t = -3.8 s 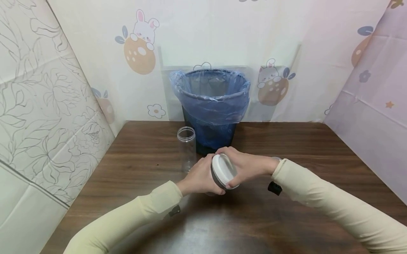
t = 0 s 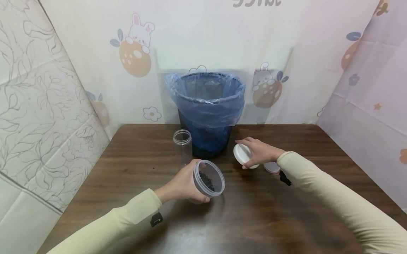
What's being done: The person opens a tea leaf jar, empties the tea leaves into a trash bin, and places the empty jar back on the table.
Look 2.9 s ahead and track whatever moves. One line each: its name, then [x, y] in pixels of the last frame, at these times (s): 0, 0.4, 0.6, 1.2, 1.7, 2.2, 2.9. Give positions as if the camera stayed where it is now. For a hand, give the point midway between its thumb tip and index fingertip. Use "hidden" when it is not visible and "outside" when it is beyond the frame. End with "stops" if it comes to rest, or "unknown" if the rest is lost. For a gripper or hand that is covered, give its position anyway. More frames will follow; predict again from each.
wide clear plastic tea jar: [206, 181] [206, 182] [206, 182] [204, 182] [205, 182] [204, 162] [197, 104]
left hand: [213, 182] [214, 183] [214, 182] [212, 182] [212, 181] [211, 162] [208, 102]
right hand: [245, 154] [245, 157] [245, 158] [245, 158] [243, 146] [254, 114] [257, 80]

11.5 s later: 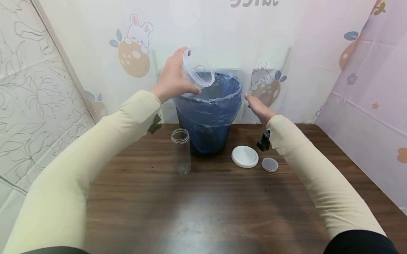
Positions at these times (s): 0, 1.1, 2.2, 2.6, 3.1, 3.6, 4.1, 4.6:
wide clear plastic tea jar: hidden [207, 151] [213, 170] [215, 170] [216, 172] [217, 169] [219, 167] [219, 166]
white round lid: [245, 157] [244, 157] [239, 149] [230, 149] [224, 155] [236, 147] [246, 146] [247, 152]

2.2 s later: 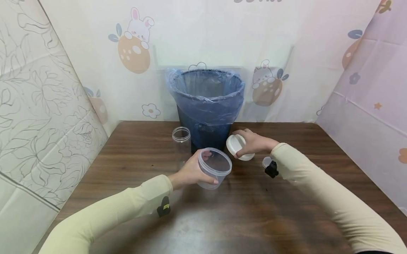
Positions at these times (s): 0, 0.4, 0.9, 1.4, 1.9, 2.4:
white round lid: [240, 147] [232, 148] [226, 154] [237, 146] [247, 145] [248, 151]
right hand: [240, 145] [233, 147] [228, 154] [238, 144] [248, 144] [248, 149]

